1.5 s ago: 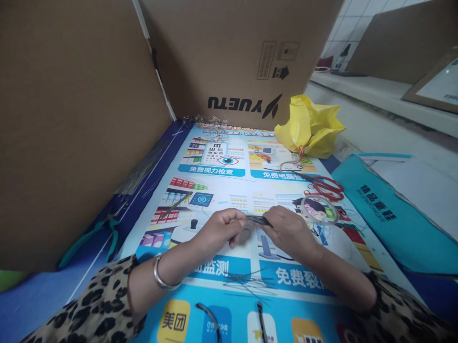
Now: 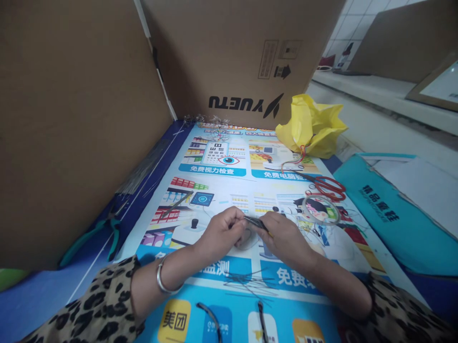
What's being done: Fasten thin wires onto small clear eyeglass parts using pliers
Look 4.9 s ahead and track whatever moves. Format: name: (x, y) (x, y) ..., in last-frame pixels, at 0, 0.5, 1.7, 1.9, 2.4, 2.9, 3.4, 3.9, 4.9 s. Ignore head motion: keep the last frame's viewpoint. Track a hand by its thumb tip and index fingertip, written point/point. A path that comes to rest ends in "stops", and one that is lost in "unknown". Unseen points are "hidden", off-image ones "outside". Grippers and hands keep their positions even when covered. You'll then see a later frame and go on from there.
thin wire ring frame: (245, 233) (246, 235) (245, 230) (245, 230) (246, 232) (247, 228) (248, 232) (248, 230) (242, 223)
left hand: (249, 222)/(245, 226) (248, 223)/(245, 227) (242, 224)/(242, 227) (241, 226)/(242, 229) (242, 228)/(242, 231) (246, 227)/(245, 230) (249, 234)/(246, 235) (250, 233)/(245, 234) (234, 216)/(237, 217)
right hand: (255, 227)/(261, 229) (256, 227)/(262, 230) (258, 226)/(261, 226) (258, 226)/(262, 227) (257, 228)/(263, 231) (263, 223)/(263, 225) (264, 228)/(263, 230) (262, 229)/(266, 232) (268, 219)/(269, 219)

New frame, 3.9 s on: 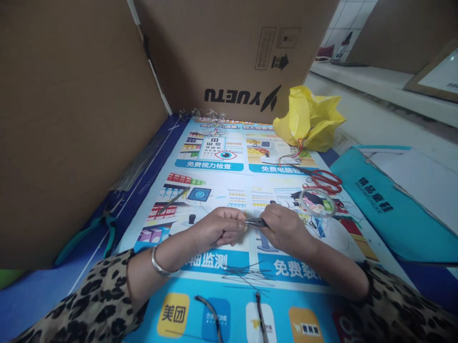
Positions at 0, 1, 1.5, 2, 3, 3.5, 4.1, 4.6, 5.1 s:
yellow-handled needle-nose pliers: (260, 222) (263, 211) stops
thin wire ring frame: (245, 224) (240, 217) (241, 219) (243, 219) (241, 202) (240, 204) (238, 208) (238, 203) (238, 203)
left hand: (247, 226)/(242, 228) (232, 211)/(235, 212) (235, 212)/(235, 215) (244, 221)/(239, 219) (235, 201)/(235, 203) (234, 204)/(236, 203) (231, 203)/(234, 202) (230, 196)/(232, 201) (229, 197)/(231, 203)
right hand: (260, 222)/(263, 225) (265, 213)/(266, 213) (268, 211)/(266, 211) (268, 213)/(270, 215) (267, 211)/(268, 212) (264, 214)/(266, 214) (260, 213)/(261, 215) (258, 212)/(259, 211) (260, 213)/(260, 209)

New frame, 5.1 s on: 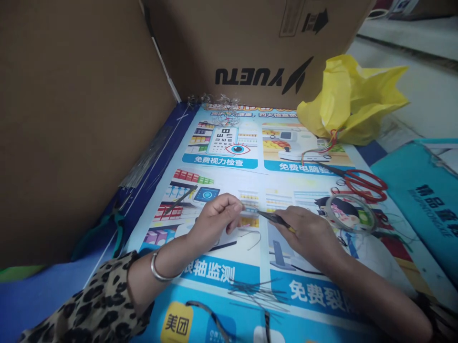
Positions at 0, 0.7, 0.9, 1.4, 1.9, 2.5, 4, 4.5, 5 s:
yellow-handled needle-nose pliers: (277, 219) (277, 218) (277, 219) (278, 220) (276, 217) (276, 220) (285, 216) (289, 200) (266, 186)
thin wire ring frame: (249, 210) (247, 208) (249, 208) (251, 210) (252, 211) (253, 211) (253, 201) (246, 201) (246, 197)
left hand: (238, 206)/(240, 212) (236, 200)/(237, 207) (238, 202)/(239, 208) (242, 208)/(243, 212) (245, 210)/(245, 215) (246, 212)/(247, 217) (248, 210)/(245, 208) (236, 194)/(240, 202) (240, 189)/(244, 194)
right hand: (275, 222)/(274, 216) (277, 220)/(276, 217) (277, 221)/(276, 218) (281, 223)/(278, 219) (280, 220)/(279, 216) (280, 222)/(279, 220) (277, 217)/(281, 224) (278, 204)/(279, 212) (253, 192)/(252, 191)

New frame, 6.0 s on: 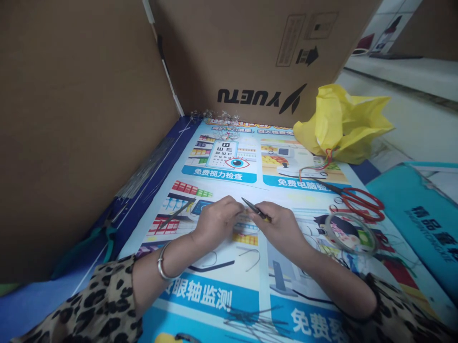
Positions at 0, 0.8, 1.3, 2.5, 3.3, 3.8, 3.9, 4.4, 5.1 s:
yellow-handled needle-nose pliers: (260, 213) (269, 206) (269, 202) (273, 201) (263, 203) (261, 204) (261, 204) (305, 183) (411, 181)
left hand: (235, 213)/(245, 214) (243, 212)/(244, 218) (239, 204)/(238, 211) (244, 224)/(249, 208) (226, 212)/(230, 204) (183, 251)/(197, 232) (185, 262)/(197, 229) (225, 265)/(233, 236) (316, 280)/(323, 248)
right hand: (251, 213)/(249, 217) (259, 206)/(257, 210) (259, 205)/(258, 210) (264, 204)/(263, 203) (263, 209)/(265, 204) (263, 210)/(264, 205) (263, 210)/(264, 206) (305, 188)/(295, 186) (406, 172)/(373, 168)

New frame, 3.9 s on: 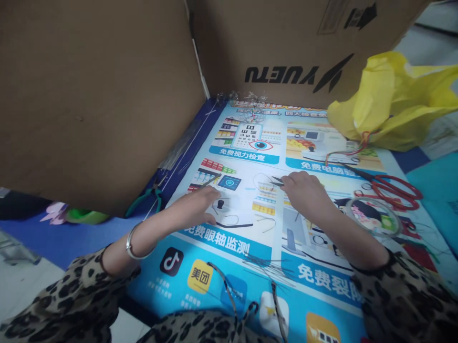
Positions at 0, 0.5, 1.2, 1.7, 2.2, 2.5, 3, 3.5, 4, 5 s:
yellow-handled needle-nose pliers: (283, 184) (329, 163) (431, 156) outside (367, 170) (307, 192) (318, 207) stops
loose pile of short wires: (265, 266) (265, 266) (265, 266) (265, 266) (265, 266) (265, 266) (265, 265) (255, 261) (251, 243) (246, 276)
left hand: (215, 219)/(224, 198) (247, 225)/(254, 206) (328, 248)/(341, 226) (398, 285)/(401, 262) (361, 273)/(368, 263) (269, 232)/(271, 230) (251, 220)/(250, 221) (253, 225)/(254, 227) (249, 228)/(245, 228) (213, 185)/(213, 181)
right hand: (285, 188)/(285, 186) (331, 166)/(320, 166) (439, 147)/(406, 145) outside (373, 165)/(359, 168) (307, 194)/(308, 190) (280, 284)/(279, 267) (285, 268)/(277, 273) (281, 256)/(269, 255) (268, 271)/(264, 268)

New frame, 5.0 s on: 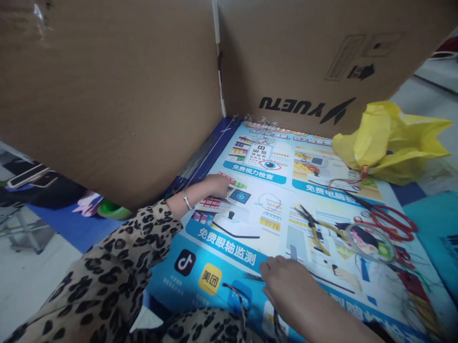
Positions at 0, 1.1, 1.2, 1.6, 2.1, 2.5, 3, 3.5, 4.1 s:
loose pile of short wires: (256, 277) (266, 279) stops
small bundle of dark wires: (225, 198) (219, 197) (219, 197) (219, 197) (256, 221) (264, 229) (260, 223) (258, 223) (251, 221)
left hand: (224, 196)/(224, 193) (218, 185)/(219, 186) (219, 186)/(219, 186) (219, 186)/(220, 188) (246, 223)/(248, 226) (256, 233)/(256, 237) (240, 203)/(240, 207) (218, 177)/(221, 178) (245, 198)/(249, 204)
right hand: (271, 281)/(267, 278) (274, 285)/(264, 279) (269, 284)/(265, 280) (266, 285)/(265, 279) (267, 237)/(259, 222) (274, 237)/(268, 237) (271, 230)/(271, 232) (271, 230)/(269, 231) (262, 227)/(255, 223)

